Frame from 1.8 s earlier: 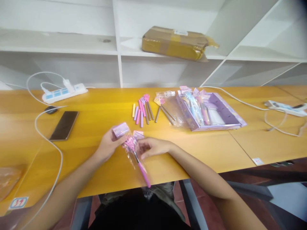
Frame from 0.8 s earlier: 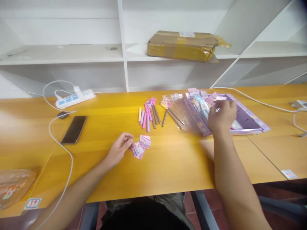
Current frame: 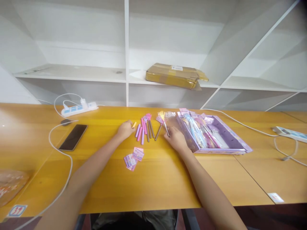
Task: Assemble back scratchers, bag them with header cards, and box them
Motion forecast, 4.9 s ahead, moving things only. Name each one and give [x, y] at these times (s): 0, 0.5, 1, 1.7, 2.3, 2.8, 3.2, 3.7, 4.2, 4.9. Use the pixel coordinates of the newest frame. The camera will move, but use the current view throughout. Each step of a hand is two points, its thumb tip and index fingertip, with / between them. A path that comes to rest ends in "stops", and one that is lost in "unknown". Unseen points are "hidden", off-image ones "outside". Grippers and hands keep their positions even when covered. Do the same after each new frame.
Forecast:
yellow handle grip: [134, 125] [126, 143] [127, 148] [127, 151] [127, 153] [129, 154] [131, 158] [124, 147] [129, 155] [131, 159]
telescopic metal rod with yellow claw: [165, 126] [175, 126] [150, 144] [150, 148] [150, 149] [149, 150] [148, 150] [141, 143] [144, 154] [143, 157]
left hand: [134, 128]/[133, 125] [127, 146]/[126, 150] [125, 151]/[131, 148] [124, 155]/[132, 151] [123, 156]/[131, 152] [125, 157]/[132, 154] [130, 160]/[136, 156] [124, 150]/[128, 147] [126, 158]/[132, 156] [129, 163]/[134, 162]
right hand: [166, 133]/[166, 129] [167, 126]/[167, 127] [153, 140]/[150, 145] [152, 145]/[150, 149] [151, 145]/[150, 150] [149, 147]/[149, 152] [144, 148]/[144, 154] [160, 134]/[157, 139] [151, 142]/[154, 151] [147, 147]/[150, 156]

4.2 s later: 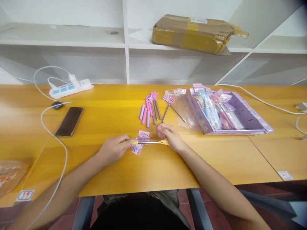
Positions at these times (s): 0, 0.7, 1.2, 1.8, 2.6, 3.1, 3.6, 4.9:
yellow handle grip: [133, 142] [136, 148] [137, 148] [135, 145] [113, 137] [76, 147] [86, 153] [126, 142]
telescopic metal rod with yellow claw: [153, 142] [152, 147] [152, 148] [150, 144] [152, 138] [168, 149] [170, 150] [149, 142]
left hand: [130, 144]/[136, 140] [134, 149]/[139, 147] [136, 150]/[140, 150] [135, 146]/[137, 145] [104, 141]/[108, 137] [61, 149]/[69, 146] [76, 157]/[81, 150] [121, 145]/[121, 141]
right hand: [159, 125]/[162, 135] [154, 132]/[157, 141] [152, 134]/[155, 142] [153, 129]/[155, 137] [180, 137]/[172, 133] [242, 147]/[230, 141] unknown

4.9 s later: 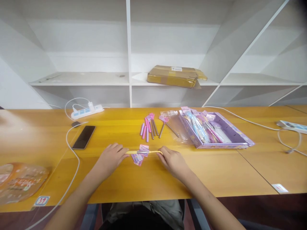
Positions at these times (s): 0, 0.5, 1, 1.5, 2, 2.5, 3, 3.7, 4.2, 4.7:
yellow handle grip: [130, 152] [131, 155] [112, 147] [97, 152] [100, 153] [100, 152] [131, 154] [126, 162] [113, 153] [99, 156]
telescopic metal rod with yellow claw: [149, 152] [146, 156] [152, 148] [162, 152] [165, 152] [166, 151] [146, 153] [140, 162] [152, 155] [165, 159]
left hand: [127, 154]/[126, 152] [129, 157]/[128, 156] [109, 149]/[109, 147] [95, 154]/[96, 152] [98, 156]/[101, 153] [96, 155]/[101, 152] [125, 156]/[129, 153] [125, 163]/[125, 163] [106, 154]/[109, 153] [95, 159]/[99, 158]
right hand: [158, 153]/[160, 155] [155, 157]/[156, 158] [187, 149]/[183, 147] [220, 154]/[217, 153] [224, 153]/[220, 153] [223, 148]/[220, 153] [162, 153]/[158, 152] [148, 164]/[147, 163] [186, 157]/[185, 156] [223, 162]/[219, 160]

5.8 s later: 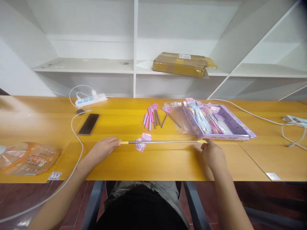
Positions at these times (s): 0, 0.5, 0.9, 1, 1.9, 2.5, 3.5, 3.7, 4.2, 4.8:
yellow handle grip: [123, 142] [141, 128] [131, 127] [130, 126] [133, 128] [140, 132] [153, 134] [153, 137] [153, 138] hidden
telescopic metal rod with yellow claw: [166, 142] [154, 125] [141, 121] [138, 118] [138, 117] [148, 122] [143, 128] [143, 129] stops
clear plastic bag: [178, 118] [178, 118] [177, 113] [178, 113] [164, 112] [136, 135] [116, 122] [120, 124] [122, 122] [122, 122]
left hand: [119, 145]/[121, 144] [139, 130]/[140, 133] [129, 129]/[129, 132] [128, 128]/[128, 130] [136, 133]/[138, 135] [143, 140]/[143, 144] [122, 121]/[121, 124] [125, 122]/[125, 123] stops
right hand: [206, 146]/[202, 140] [165, 128]/[164, 127] [178, 119]/[181, 118] [183, 120]/[186, 120] [161, 124]/[160, 124] [148, 130]/[146, 128] [150, 132]/[153, 139] [150, 133]/[147, 138] [149, 135]/[144, 136] [150, 134]/[145, 135]

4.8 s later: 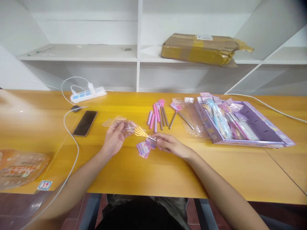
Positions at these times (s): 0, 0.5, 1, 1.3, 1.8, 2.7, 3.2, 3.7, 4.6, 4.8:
telescopic metal rod with yellow claw: [146, 135] [146, 136] [145, 136] [145, 138] [145, 141] [148, 137] [147, 137] [145, 138] [125, 124] [126, 126]
clear plastic bag: [120, 125] [120, 125] [123, 127] [122, 124] [123, 125] [124, 125] [124, 125] [128, 127] [115, 115] [120, 121]
left hand: [125, 124]/[125, 123] [126, 124]/[125, 124] [130, 128]/[127, 127] [127, 126]/[125, 125] [129, 126]/[126, 125] [128, 126]/[128, 126] [128, 125]/[127, 125] [133, 130]/[130, 128] [130, 127]/[127, 127] [138, 135]/[136, 133]
right hand: [156, 140]/[150, 139] [157, 140]/[150, 139] [157, 141]/[151, 142] [157, 142]/[161, 151] [157, 143]/[155, 151] [159, 141]/[156, 150] [158, 141]/[156, 150] [154, 142]/[153, 146] [150, 153]/[151, 147] [148, 154]/[151, 145]

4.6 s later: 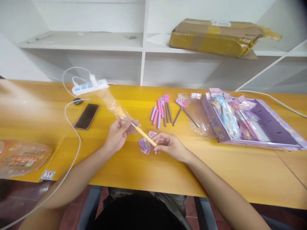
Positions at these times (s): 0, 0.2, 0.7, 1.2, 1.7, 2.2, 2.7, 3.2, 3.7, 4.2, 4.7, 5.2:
yellow handle grip: [146, 137] [146, 138] [141, 133] [140, 134] [144, 135] [145, 136] [147, 140] [147, 186] [149, 196] [149, 201] [148, 204] [148, 205]
telescopic metal rod with yellow claw: [128, 119] [128, 120] [134, 113] [133, 114] [138, 114] [137, 115] [142, 115] [149, 154] [146, 165] [147, 167] [146, 169] [149, 172]
clear plastic bag: [118, 109] [122, 115] [136, 120] [136, 121] [140, 120] [139, 120] [143, 121] [149, 171] [147, 175] [148, 178] [148, 180] [150, 183]
pink and purple header card: [153, 135] [153, 135] [153, 135] [153, 135] [153, 135] [153, 135] [153, 135] [153, 135] [155, 137] [156, 135] [161, 131] [154, 134]
left hand: [132, 121]/[130, 122] [141, 130]/[139, 129] [149, 144]/[149, 136] [147, 138]/[146, 134] [151, 148]/[149, 136] [151, 146]/[149, 139] [150, 149]/[154, 143] [146, 144]/[146, 141] [143, 134]/[141, 137] [143, 134]/[140, 137] [142, 132]/[141, 138] [147, 140]/[147, 136]
right hand: [153, 149]/[153, 143] [151, 150]/[153, 141] [146, 155]/[147, 132] [152, 151]/[149, 150] [150, 145]/[151, 146] [151, 144]/[150, 144] [152, 144]/[152, 154] [145, 164]/[146, 164] [157, 136]/[161, 136] [155, 139]/[160, 136] [162, 133]/[162, 136] [156, 137]/[153, 136]

